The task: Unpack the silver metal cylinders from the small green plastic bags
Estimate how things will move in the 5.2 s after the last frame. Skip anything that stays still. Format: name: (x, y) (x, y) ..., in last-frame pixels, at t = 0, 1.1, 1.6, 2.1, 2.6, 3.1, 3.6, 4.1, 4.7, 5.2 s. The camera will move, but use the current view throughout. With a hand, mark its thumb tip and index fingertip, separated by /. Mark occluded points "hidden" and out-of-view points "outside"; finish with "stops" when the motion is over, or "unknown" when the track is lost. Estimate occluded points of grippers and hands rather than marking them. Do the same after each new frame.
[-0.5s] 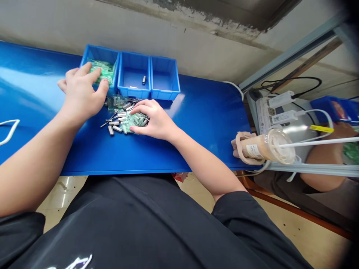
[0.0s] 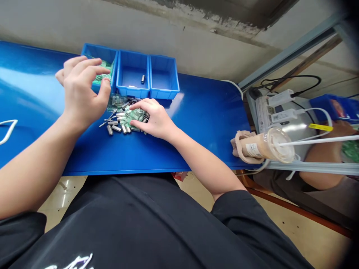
small green plastic bag with metal parts: (135, 117) (134, 97) (131, 94) (131, 95) (132, 93) (135, 99) (134, 107) (131, 100) (134, 93) (136, 87)
left hand: (108, 84)/(109, 73) (128, 98)/(125, 100) (126, 96)/(122, 96) (117, 92)/(126, 93) (124, 98)/(127, 93) (125, 100)/(125, 79) (128, 102)/(130, 99) (122, 97)/(124, 95) (123, 98)/(126, 93) (124, 100)/(125, 95)
right hand: (130, 123)/(128, 111) (138, 99)/(140, 92) (135, 98)/(137, 97) (139, 100)/(136, 96) (140, 98)/(139, 97) (141, 96)/(143, 88) (137, 100)/(140, 93) (136, 100)/(140, 94) (138, 99)/(140, 95) (139, 102)/(138, 101)

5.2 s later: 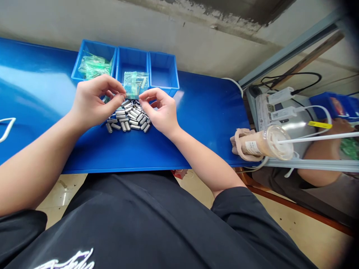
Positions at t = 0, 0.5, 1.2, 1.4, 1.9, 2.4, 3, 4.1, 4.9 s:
small green plastic bag with metal parts: (135, 84) (135, 81) (134, 82) (134, 83) (134, 83) (134, 85) (135, 88) (133, 91) (133, 95)
left hand: (124, 97)/(124, 93) (126, 98)/(126, 95) (124, 100)/(125, 97) (124, 100)/(126, 97) (126, 99)/(125, 91) (126, 100)/(127, 82) stops
right hand: (139, 100)/(138, 99) (139, 101)/(138, 101) (140, 100)/(137, 100) (140, 100)/(138, 100) (140, 101)/(137, 100) (141, 102)/(136, 101) (143, 104)/(138, 104) (141, 106)/(135, 109) (140, 107)/(136, 112)

